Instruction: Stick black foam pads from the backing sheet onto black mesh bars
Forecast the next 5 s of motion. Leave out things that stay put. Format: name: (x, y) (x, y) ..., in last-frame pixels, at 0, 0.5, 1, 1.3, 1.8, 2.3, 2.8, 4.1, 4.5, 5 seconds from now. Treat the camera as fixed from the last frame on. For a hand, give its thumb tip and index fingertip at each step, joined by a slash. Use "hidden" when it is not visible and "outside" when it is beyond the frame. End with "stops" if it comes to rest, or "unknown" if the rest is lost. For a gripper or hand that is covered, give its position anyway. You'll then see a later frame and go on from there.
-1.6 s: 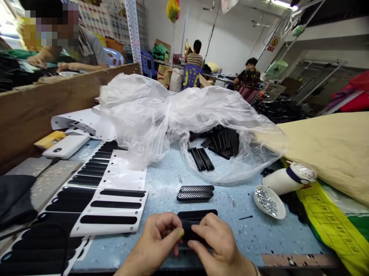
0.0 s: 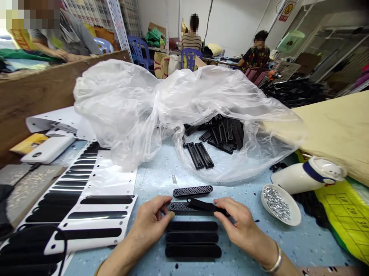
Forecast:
black foam pad: (206, 206) (189, 207) stops
left hand: (171, 210)/(174, 202) (171, 211)/(175, 208) (170, 210)/(174, 208) (170, 210)/(175, 202) (171, 210)/(175, 207) (170, 210)/(174, 204) (172, 208)/(174, 204) (176, 201)/(177, 208) stops
right hand: (218, 211)/(214, 208) (207, 210)/(200, 209) (204, 208)/(199, 210) (204, 208)/(200, 210) (202, 208)/(199, 210) (201, 208)/(199, 209) (201, 208)/(198, 209) (201, 209)/(198, 208) (201, 210)/(198, 206) (203, 211)/(198, 207)

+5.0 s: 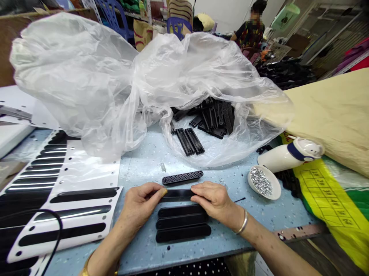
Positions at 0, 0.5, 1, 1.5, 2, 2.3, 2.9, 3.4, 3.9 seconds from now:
white backing sheet with black pads: (75, 205) (75, 205) (75, 205) (75, 205) (75, 205) (75, 205) (61, 230) (46, 250) (72, 226)
black foam pad: (84, 195) (84, 195) (84, 195) (84, 195) (84, 195) (84, 195) (84, 195) (92, 223) (153, 169)
left hand: (166, 190)/(166, 195) (166, 191)/(167, 195) (165, 190)/(167, 194) (163, 192)/(167, 196) (146, 206)/(148, 193) outside outside/(25, 249) outside/(22, 269) (24, 227)/(41, 214)
right hand: (193, 197)/(188, 193) (203, 185)/(198, 185) (192, 190)/(197, 193) (180, 191)/(192, 195) (219, 186)/(210, 183) outside/(63, 275) outside (28, 268)/(24, 272) (126, 165)/(128, 171)

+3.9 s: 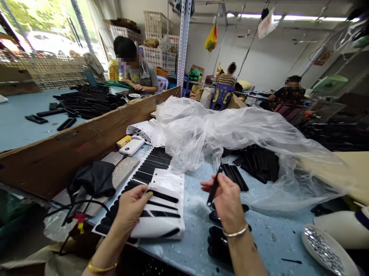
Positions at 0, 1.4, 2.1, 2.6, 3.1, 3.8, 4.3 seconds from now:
white backing sheet with black pads: (163, 205) (163, 193) stops
black foam pad: (214, 186) (247, 213) (238, 205) (229, 208) stops
black mesh bar: (244, 208) (244, 208) (230, 204) (231, 209) stops
left hand: (155, 192)/(155, 190) (213, 202)/(212, 200) (219, 202)/(219, 199) (217, 204)/(219, 202) stops
right hand: (218, 174)/(212, 179) (260, 218)/(256, 216) (250, 207)/(248, 204) (246, 211)/(242, 207) (243, 211)/(239, 207) stops

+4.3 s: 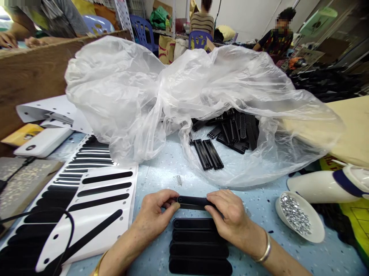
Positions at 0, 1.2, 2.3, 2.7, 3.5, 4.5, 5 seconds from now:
black foam pad: (195, 200) (196, 200) (209, 206) (209, 215) hidden hidden hidden
black mesh bar: (195, 205) (196, 204) (209, 210) (209, 218) hidden hidden hidden
stack of black padded bars: (199, 248) (199, 248) (199, 248) (207, 238) (195, 239) outside outside
left hand: (177, 202)/(182, 200) (174, 205)/(185, 191) (189, 211)/(209, 200) (201, 254)/(208, 220) unknown
right hand: (211, 203)/(204, 203) (208, 203)/(205, 204) (216, 195)/(216, 203) (231, 199)/(220, 195) (191, 232)/(204, 231) outside outside

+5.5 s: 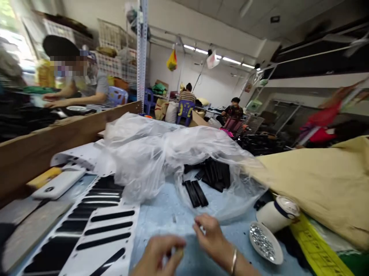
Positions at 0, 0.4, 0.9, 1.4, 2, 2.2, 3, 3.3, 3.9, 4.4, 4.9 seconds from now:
bunch of black mesh bars: (195, 193) (199, 194) (203, 226) (193, 262) (189, 267) (189, 267) (189, 267) (189, 267) (188, 272) outside outside
small bunch of black mesh bars: hidden (216, 175) (201, 189) (196, 208) (190, 223) (194, 229) (195, 229) (195, 230) (198, 233) stops
left hand: (185, 225)/(189, 224) (192, 196)/(205, 187) (191, 229)/(195, 219) (177, 249)/(186, 230) (181, 221)/(178, 219) (177, 229)/(178, 215) (183, 228)/(183, 224) (179, 235)/(183, 230) (172, 252)/(169, 250) (166, 266)/(169, 260) (176, 256)/(176, 248)
right hand: (192, 227)/(190, 227) (211, 171)/(216, 171) (204, 204)/(200, 189) (199, 214)/(200, 210) (193, 235)/(192, 230) (197, 229)/(197, 233) (197, 230)/(199, 234) (199, 232)/(198, 232) (205, 249)/(212, 256) (202, 273)/(207, 270) (209, 259)/(206, 257)

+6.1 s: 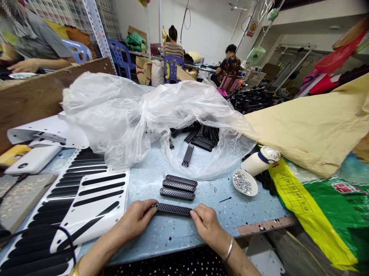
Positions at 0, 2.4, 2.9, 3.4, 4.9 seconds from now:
black mesh bar: (181, 180) (181, 180) (181, 180) (181, 180) (175, 174)
right hand: (193, 213)/(195, 224) (259, 183)/(257, 181) (235, 177)/(237, 174) (243, 179)/(240, 182) (193, 174)/(190, 163)

